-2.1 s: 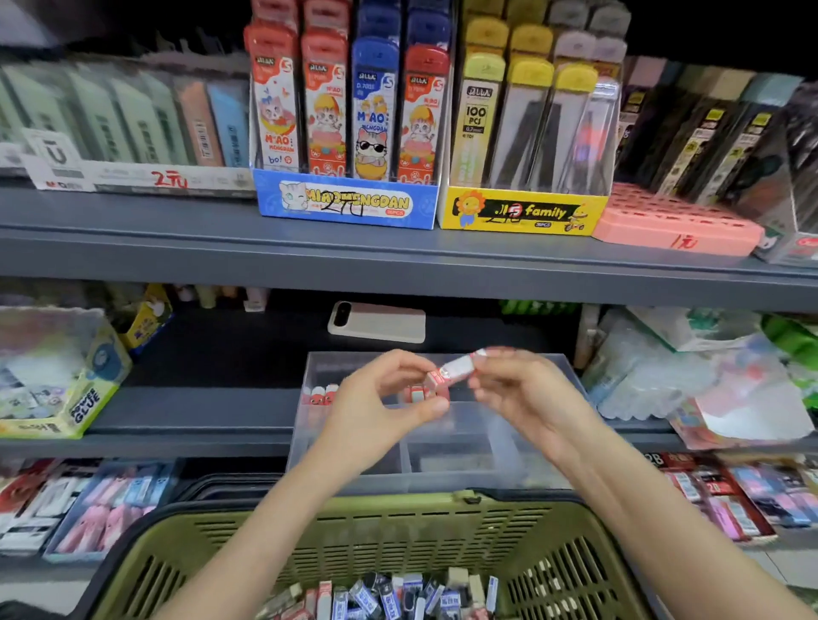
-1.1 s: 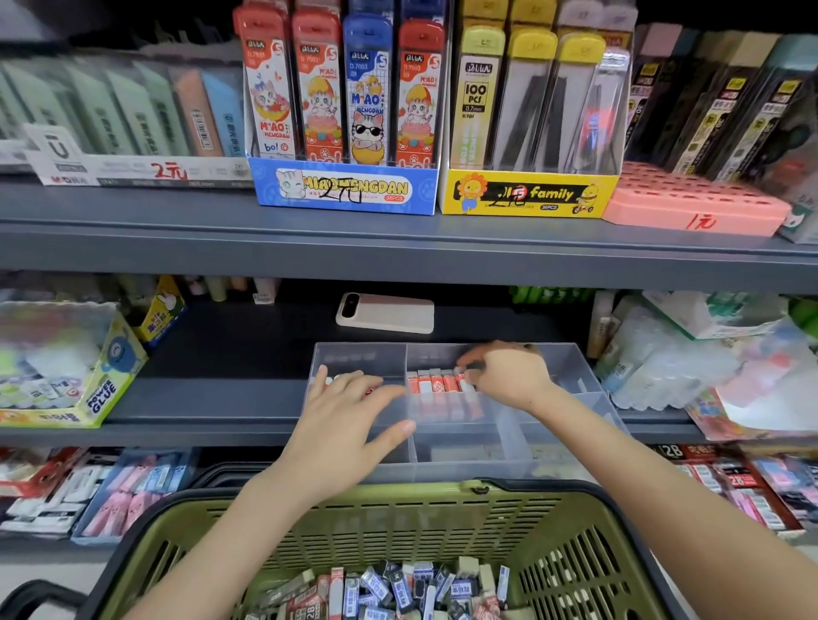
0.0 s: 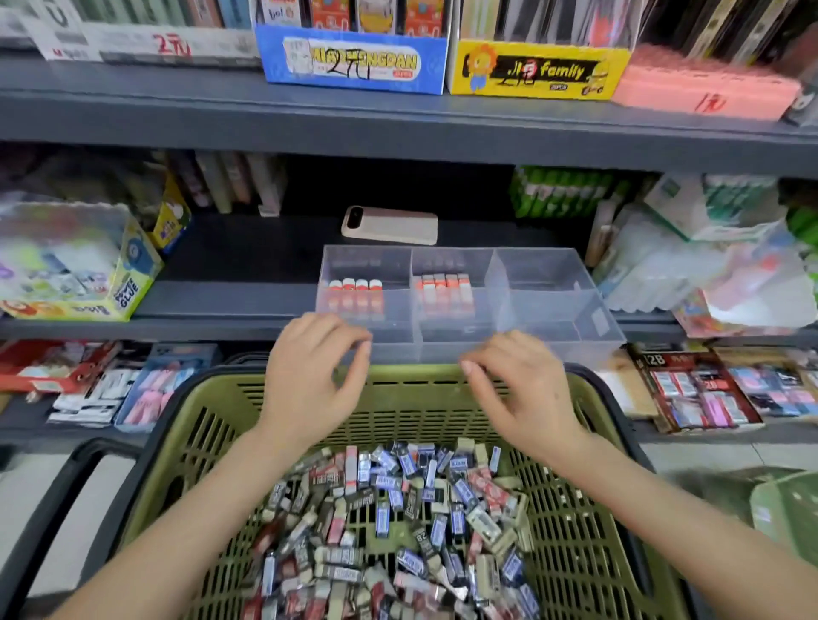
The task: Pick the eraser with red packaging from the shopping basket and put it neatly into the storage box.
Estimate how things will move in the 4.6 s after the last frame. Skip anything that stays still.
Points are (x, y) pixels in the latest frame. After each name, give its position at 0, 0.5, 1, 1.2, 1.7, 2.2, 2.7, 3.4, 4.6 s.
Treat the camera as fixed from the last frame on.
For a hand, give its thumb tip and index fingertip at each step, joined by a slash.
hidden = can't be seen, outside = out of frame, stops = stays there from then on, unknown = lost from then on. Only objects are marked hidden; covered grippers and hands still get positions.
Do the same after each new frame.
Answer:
bunch of red erasers: hidden hidden hidden (392, 525) (317, 514) (320, 510) (320, 505) (352, 536) (298, 475)
left hand: (365, 336)/(365, 339) (383, 483)/(389, 485) (416, 471)/(425, 473) (418, 486)/(425, 492) (346, 480)/(354, 487) (348, 470)/(352, 485) (346, 466)/(352, 478) (348, 449)/(400, 499) (332, 451)/(334, 447)
right hand: (465, 357)/(462, 368) (466, 486)/(490, 489) (407, 496)/(413, 485) (422, 499)/(414, 492) (391, 619)/(416, 551) outside/(416, 590) outside (341, 496)/(342, 516) (366, 587)/(377, 586)

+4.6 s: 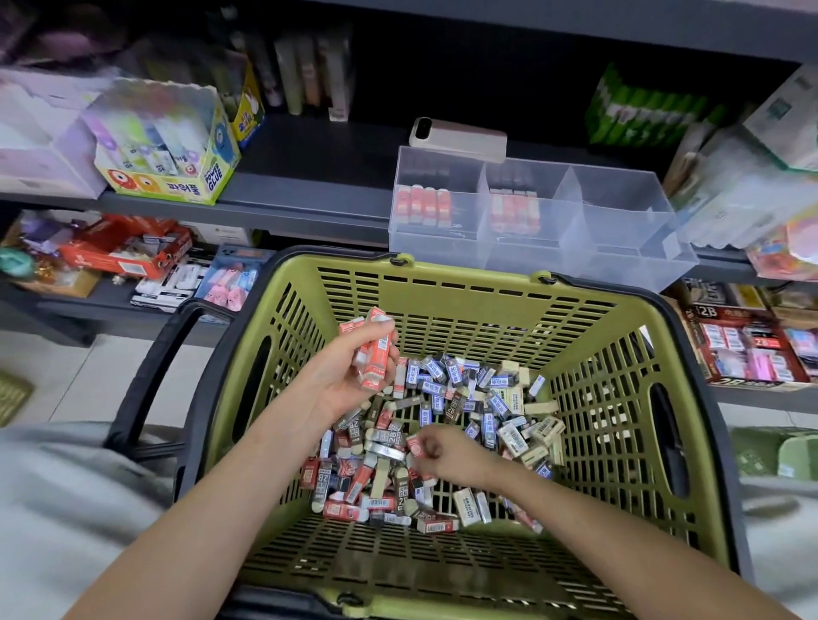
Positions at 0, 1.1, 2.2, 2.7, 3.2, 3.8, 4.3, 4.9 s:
bunch of red erasers: (369, 350) (469, 222) (433, 184) (450, 186) (354, 176) (362, 189) (383, 166) (398, 170)
red and white eraser: (417, 446) (589, 179) (546, 205) hidden hidden hidden hidden hidden
red eraser with cartoon face: hidden (502, 192) (463, 161) (487, 163) (470, 159) (467, 195) stops
red and white eraser: hidden hidden hidden hidden hidden hidden (402, 121) (557, 166)
left hand: (401, 332)/(400, 332) (504, 212)/(496, 213) (472, 172)/(458, 168) (494, 175)/(480, 168) (374, 143)/(380, 154) (387, 155)/(386, 162) (408, 131)/(425, 143) (422, 120)/(433, 155)
right hand: (411, 463)/(421, 463) (575, 166)/(576, 173) (547, 188)/(567, 195) (499, 138)/(497, 148) (467, 140)/(472, 135) (474, 178)/(475, 183) (395, 160)/(393, 162) (550, 172)/(563, 154)

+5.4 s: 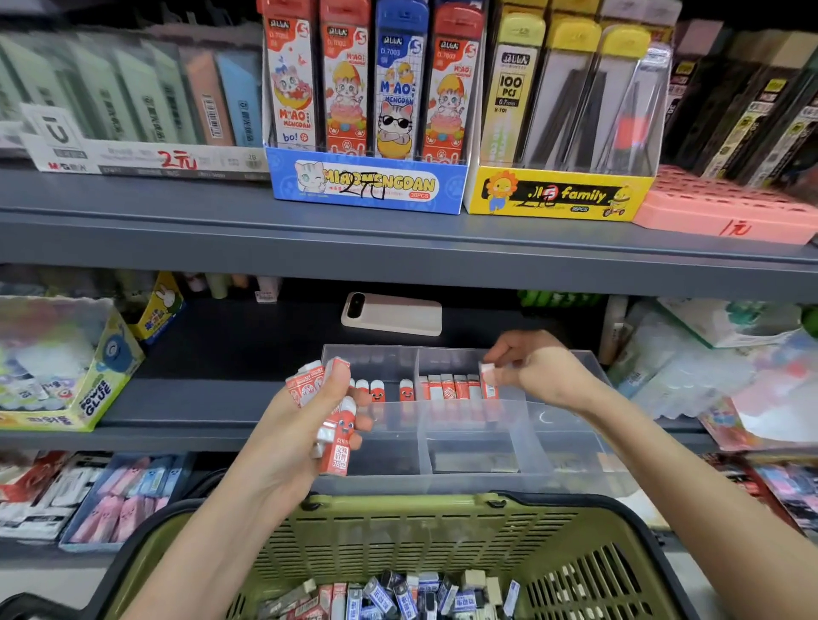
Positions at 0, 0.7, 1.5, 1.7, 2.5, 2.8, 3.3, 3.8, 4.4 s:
bunch of red erasers: (325, 412) (342, 412) (333, 404) (309, 396) (229, 418) (224, 424) (243, 424) (234, 438) (339, 418)
red eraser with cartoon face: (339, 437) (354, 437) (355, 428) (341, 416) (399, 380) (389, 391) (395, 391) hidden hidden
red and white eraser: hidden hidden hidden hidden hidden hidden (261, 420) (264, 440) (438, 358)
left hand: (351, 364)/(362, 380) (369, 367)/(373, 376) (352, 354)/(360, 378) (332, 355)/(351, 380) (250, 382)/(261, 394) (249, 382)/(266, 398) (248, 393)/(284, 393) (244, 393)/(273, 419) (354, 368)/(383, 386)
right hand: (479, 377)/(489, 366) (477, 365)/(477, 361) (439, 361)/(447, 377) (334, 422)/(348, 450) (383, 358)/(394, 353) (379, 367)/(385, 361) (382, 362)/(400, 369) (263, 423)/(255, 407) (437, 373)/(448, 380)

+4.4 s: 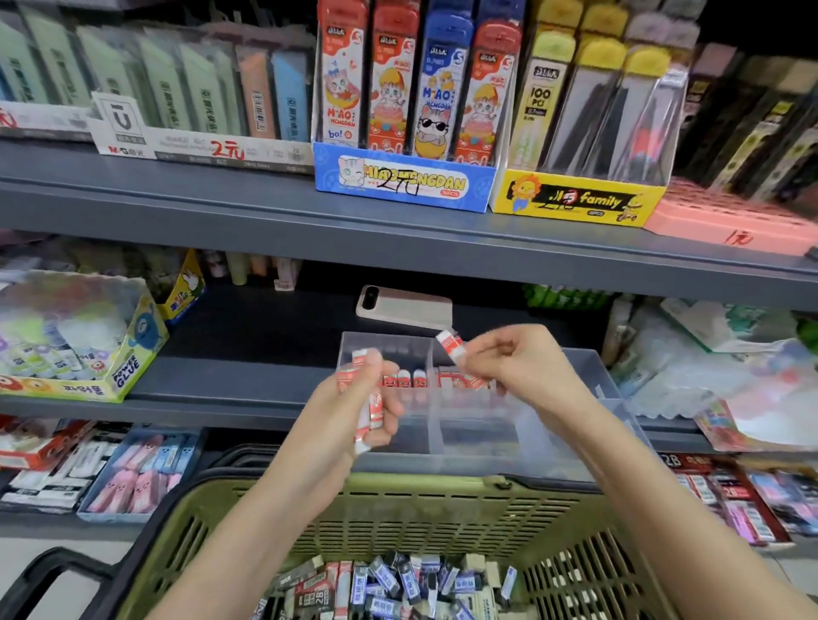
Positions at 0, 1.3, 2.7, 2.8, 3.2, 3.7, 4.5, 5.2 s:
red and white eraser: hidden (351, 392) (398, 360) (423, 354) (478, 361) (462, 375) hidden hidden
left hand: (380, 350)/(402, 370) (390, 361)/(407, 384) (391, 354)/(397, 353) (422, 362)/(414, 367) (443, 407)/(428, 372) (442, 424)/(426, 392) (212, 549)/(230, 529) (226, 545)/(240, 532)
right hand: (452, 361)/(462, 368) (425, 400)/(431, 375) (413, 374)/(416, 387) (442, 355)/(433, 359) (480, 347)/(487, 358) (468, 362)/(477, 370) (347, 615)/(305, 576) outside/(367, 583)

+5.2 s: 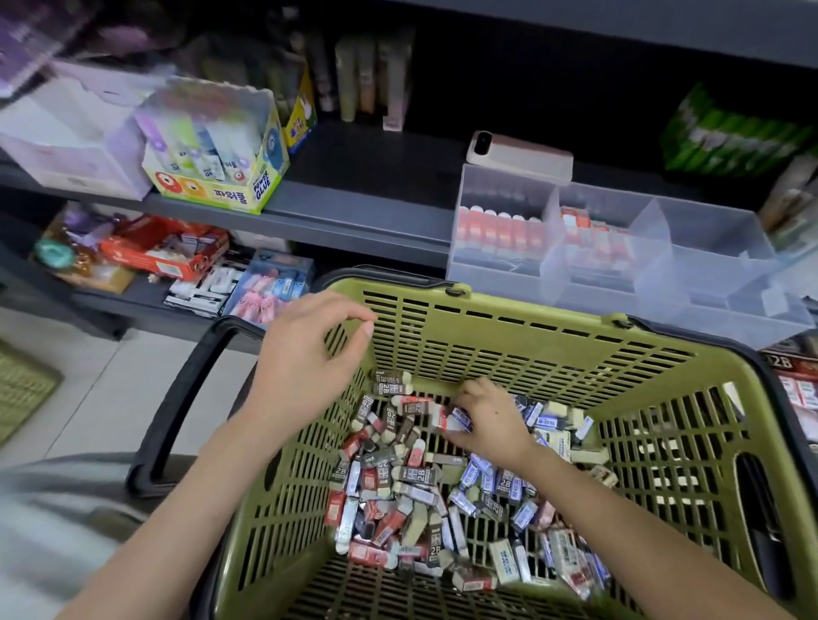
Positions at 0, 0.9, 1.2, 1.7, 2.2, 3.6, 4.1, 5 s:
bunch of red erasers: hidden (340, 377) (355, 401) (350, 387) (363, 387) (361, 421) (431, 438) (420, 428)
left hand: (366, 326)/(377, 319) (368, 350)/(367, 348) (410, 353)/(383, 364) (379, 370)/(387, 354) (410, 381)/(388, 380) (402, 388)/(405, 375) (469, 390)/(480, 393) (452, 385)/(452, 395)
right hand: (440, 428)/(454, 405) (412, 398)/(423, 400) (410, 389)/(400, 392) (410, 442)/(421, 431) (418, 450)/(422, 438) (399, 499)/(412, 471) (437, 383)/(429, 405) (477, 589)/(486, 565)

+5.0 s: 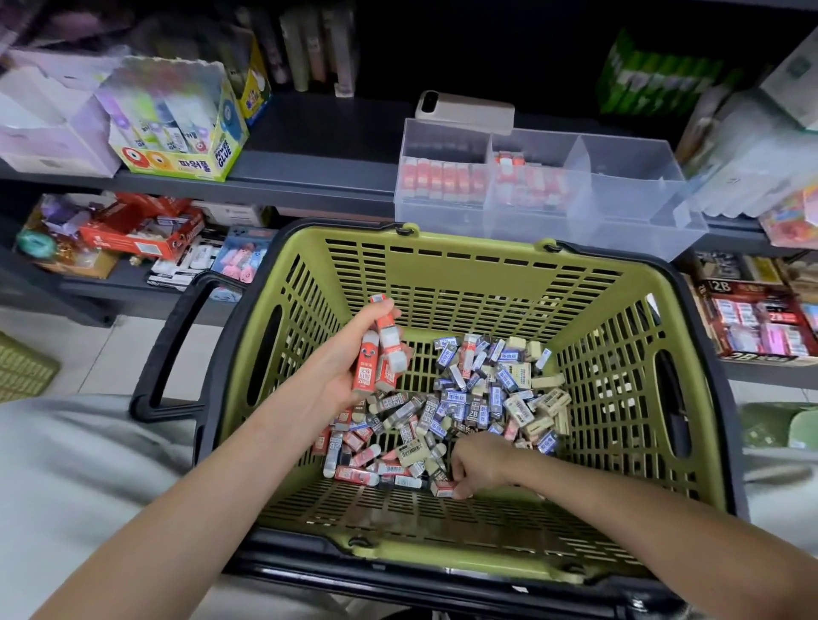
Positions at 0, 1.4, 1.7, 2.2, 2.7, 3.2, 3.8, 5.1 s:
bunch of red erasers: (380, 348) (361, 166) (361, 167) (364, 184) (394, 166) (415, 166) (424, 161) (432, 164)
red eraser with cartoon face: (446, 488) (412, 168) (411, 169) (413, 155) (416, 135) hidden hidden hidden
red and white eraser: hidden (359, 129) (359, 131) (382, 144) (552, 150) (540, 169) (530, 167) (541, 171)
left hand: (403, 307)/(406, 319) (366, 107)/(364, 139) (368, 102)/(365, 144) (376, 116)/(389, 141) (409, 102)/(410, 123) (437, 106)/(434, 126) (445, 97)/(442, 121) (452, 93)/(445, 122)
right hand: (451, 495)/(459, 478) (418, 160)/(414, 155) (414, 141)/(411, 138) (376, 116)/(376, 120) (558, 130)/(587, 143) (537, 145)/(558, 155) (550, 143)/(547, 163) (537, 149)/(544, 152)

